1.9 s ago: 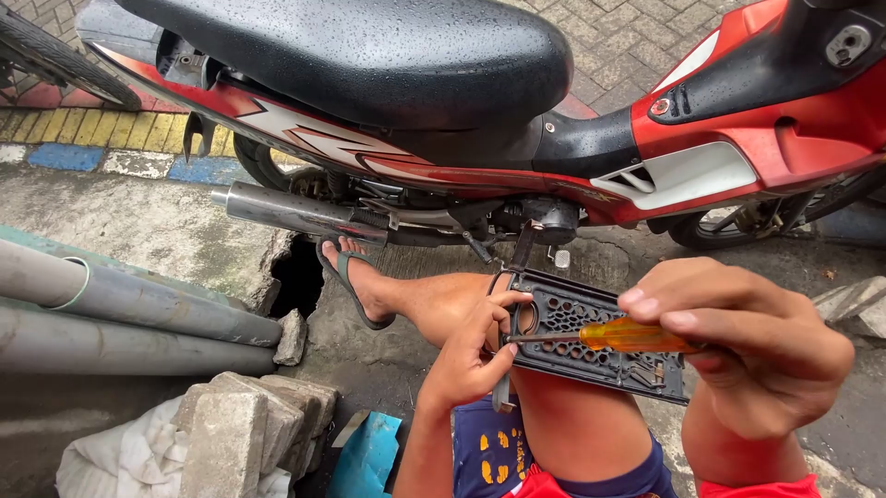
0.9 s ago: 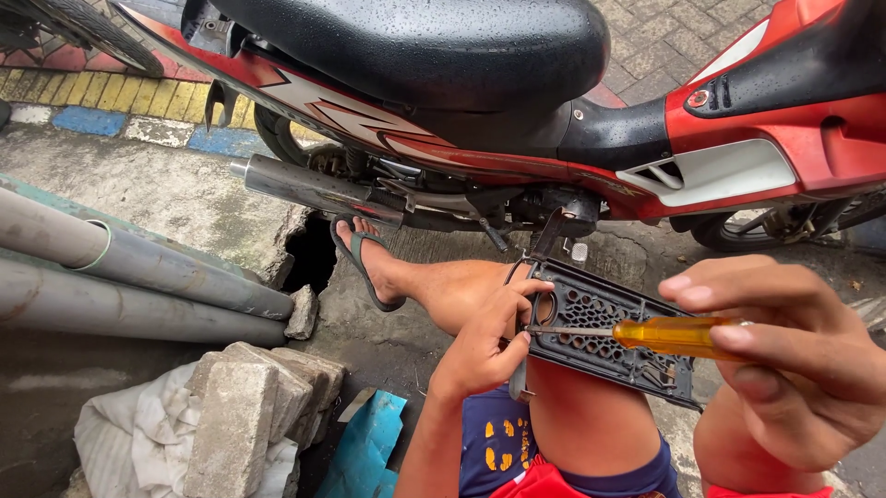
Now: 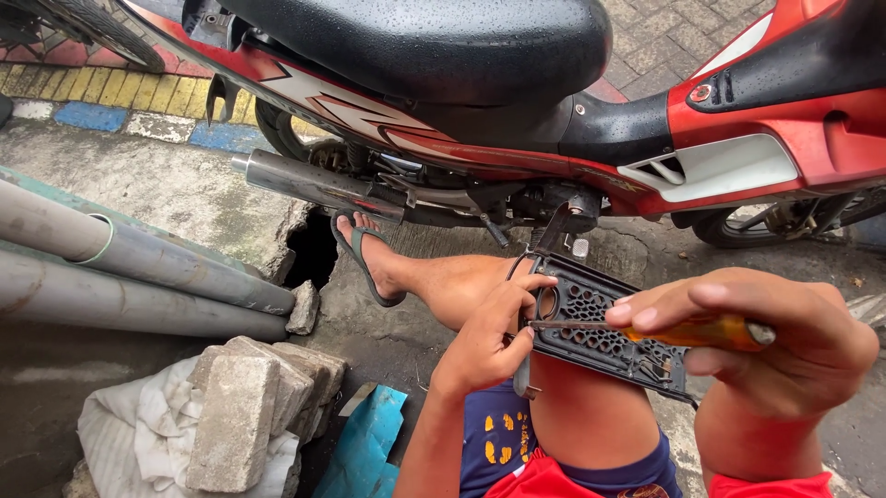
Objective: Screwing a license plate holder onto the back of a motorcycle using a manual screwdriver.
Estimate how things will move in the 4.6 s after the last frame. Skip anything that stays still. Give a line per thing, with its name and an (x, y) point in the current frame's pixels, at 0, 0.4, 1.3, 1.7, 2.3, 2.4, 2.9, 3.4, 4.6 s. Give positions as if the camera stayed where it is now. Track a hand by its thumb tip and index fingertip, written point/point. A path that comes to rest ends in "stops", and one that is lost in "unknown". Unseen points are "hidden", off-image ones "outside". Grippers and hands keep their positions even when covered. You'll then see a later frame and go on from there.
orange-handled screwdriver: (664, 331) (651, 304) (658, 322) (649, 311) (650, 304) (649, 315) (652, 305) (657, 319) (655, 311)
right hand: (697, 364)/(717, 281) (732, 333)/(746, 258) (712, 349)/(745, 312) (737, 323)/(738, 287) (722, 321)/(735, 278) (725, 332)/(744, 299) (725, 334)/(740, 258) (675, 351)/(726, 299) (680, 336)/(731, 299)

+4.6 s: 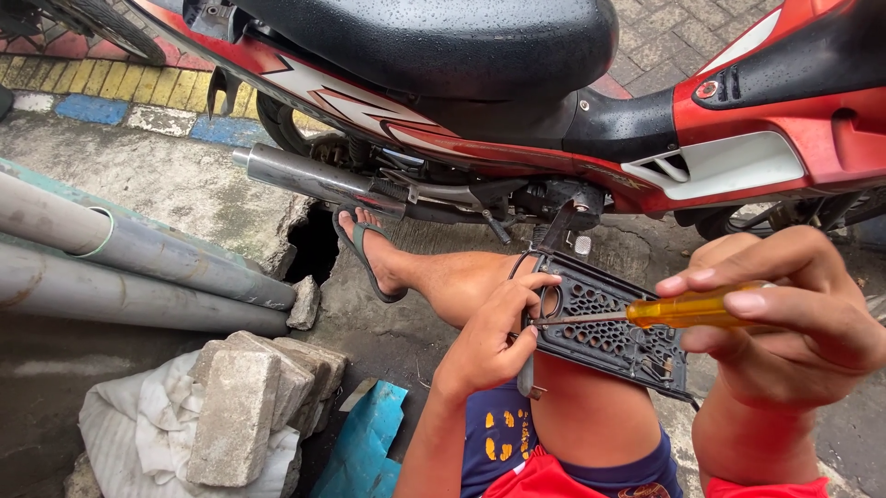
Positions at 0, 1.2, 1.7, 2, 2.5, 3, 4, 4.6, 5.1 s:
orange-handled screwdriver: (659, 313) (658, 309) (666, 307) (678, 311) (734, 336) (725, 352) (659, 344) (645, 334) (652, 324)
black perforated holder with metal brackets: (605, 324) (594, 312) (604, 314) (618, 314) (632, 330) (627, 359) (608, 369) (611, 365) (613, 362)
left hand: (525, 330)/(533, 323) (523, 331)/(531, 319) (533, 332)/(541, 323) (541, 327)/(552, 316) (542, 332)/(550, 323) (521, 332)/(538, 342) (488, 336)/(513, 347) (488, 327)/(515, 337) (491, 326)/(516, 334)
right hand: (684, 338)/(738, 303) (715, 311)/(746, 272) (673, 324)/(765, 271) (708, 331)/(777, 274) (771, 347)/(867, 299) (756, 350)/(840, 306) (699, 343)/(743, 290) (714, 332)/(734, 314) (725, 319)/(751, 304)

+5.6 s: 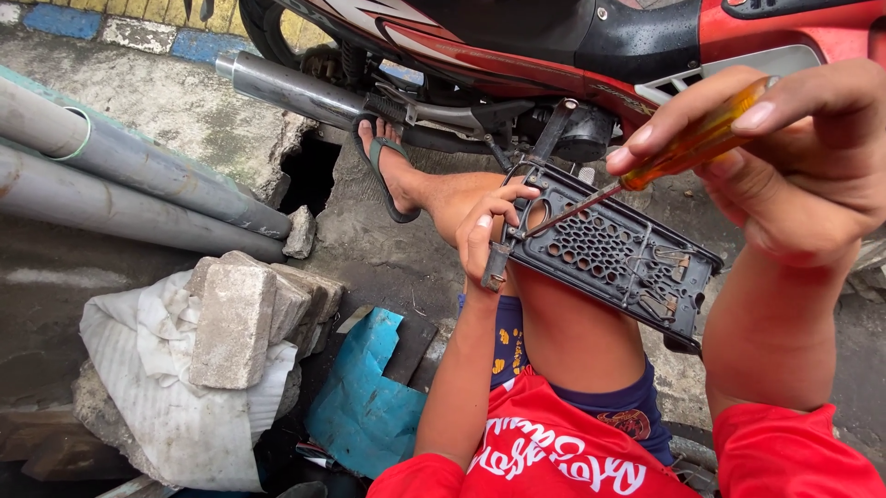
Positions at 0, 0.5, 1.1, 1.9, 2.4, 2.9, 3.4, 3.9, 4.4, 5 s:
orange-handled screwdriver: (652, 169) (642, 166) (623, 148) (653, 188) (653, 184) (634, 185) (645, 178) (650, 190) (656, 189) (660, 185)
black perforated holder with metal brackets: (611, 255) (608, 247) (596, 248) (591, 248) (595, 255) (596, 255) (594, 249) stops
left hand: (486, 218)/(512, 231) (488, 212)/(514, 225) (474, 201)/(510, 216) (479, 204)/(513, 219) (477, 213)/(511, 224) stops
right hand: (725, 157)/(760, 126) (712, 130)/(725, 150) (717, 131)/(645, 105) (725, 185)/(708, 125) (714, 178)/(715, 96) (706, 161)/(657, 131) (704, 166)/(687, 62) (695, 204)/(675, 144) (699, 189)/(684, 123) (698, 187)/(683, 107)

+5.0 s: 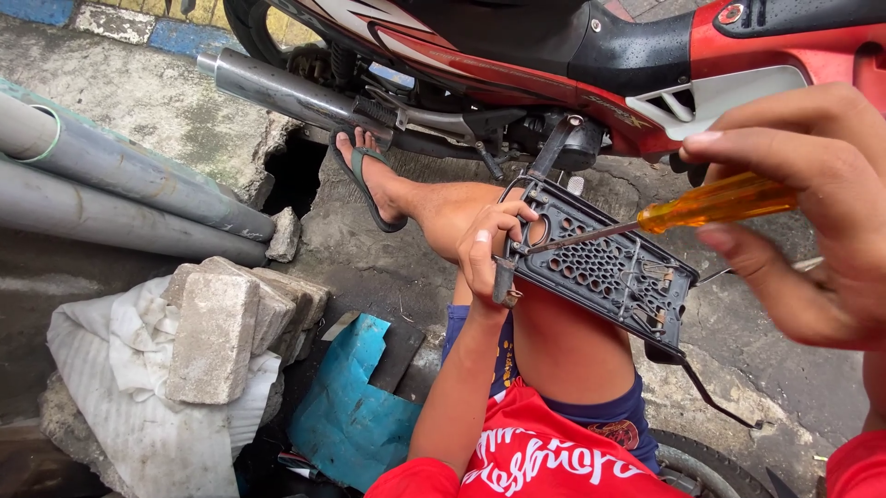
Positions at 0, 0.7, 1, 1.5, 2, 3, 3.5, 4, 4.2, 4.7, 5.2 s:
orange-handled screwdriver: (676, 213) (685, 211) (683, 213) (682, 220) (670, 232) (683, 204) (677, 209) (666, 215) (666, 210) (669, 203) (666, 196)
right hand: (714, 217)/(703, 136) (685, 244)/(718, 131) (692, 227)/(718, 149) (719, 235)/(695, 175) (682, 267)/(688, 182) (726, 210)/(736, 162) (729, 214)/(723, 181) (696, 234)/(689, 180) (673, 239)/(718, 164) (722, 202)/(714, 142) (675, 201)/(724, 142)

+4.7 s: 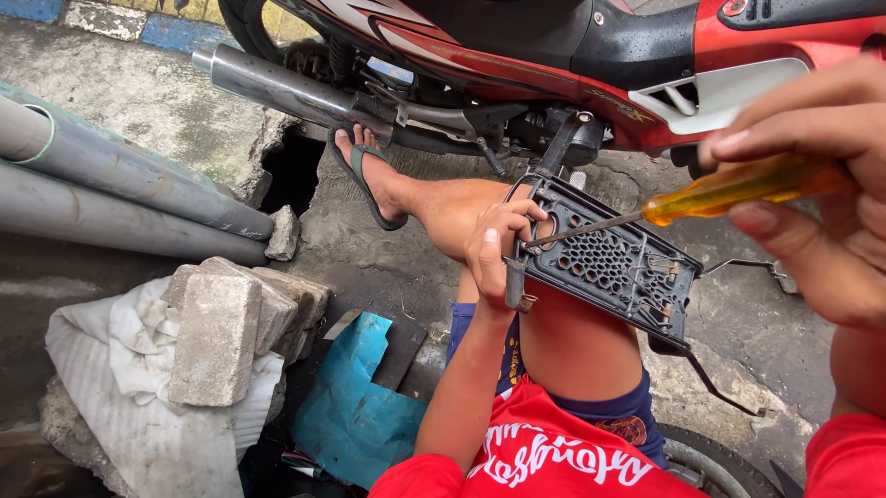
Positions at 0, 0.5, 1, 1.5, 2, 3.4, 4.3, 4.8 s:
orange-handled screwdriver: (687, 202) (682, 195) (679, 196) (672, 197) outside (726, 294) (701, 252) (769, 307)
black perforated holder with metal brackets: (608, 263) (613, 262) (612, 263) (613, 262) (624, 261) (581, 263) (542, 226) (533, 238)
left hand: (489, 233)/(527, 244) (491, 235)/(527, 247) (490, 233)/(527, 247) (492, 231)/(527, 246) (487, 236)/(517, 248) (427, 225)/(435, 210) (539, 241)/(523, 195) (535, 254)/(514, 213)
right hand: (743, 201)/(734, 139) (692, 199)/(743, 139) (716, 197)/(723, 108) (672, 218)/(707, 146) outside (702, 273)/(703, 262) (677, 230)/(674, 220) (726, 288)/(729, 283)

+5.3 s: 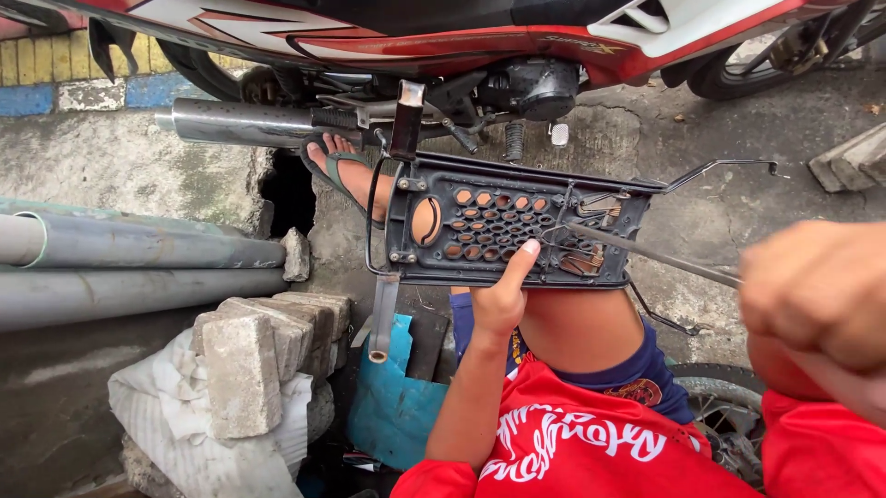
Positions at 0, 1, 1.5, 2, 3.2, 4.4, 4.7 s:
orange-handled screwdriver: (713, 275) (594, 259) (613, 236) (647, 232) (719, 269) (568, 273) (578, 253)
left hand: (533, 246)/(507, 213) (529, 237)/(498, 205) (523, 239)/(495, 208) (531, 237)/(505, 208) (525, 237)/(499, 204) (522, 238)/(504, 214) (529, 242)/(489, 208)
right hand: (756, 356)/(863, 344) (712, 412)/(678, 383) (758, 260)/(728, 276) (829, 267)/(788, 270) (653, 290)/(655, 301) (530, 260)/(530, 252) (549, 234)/(549, 221)

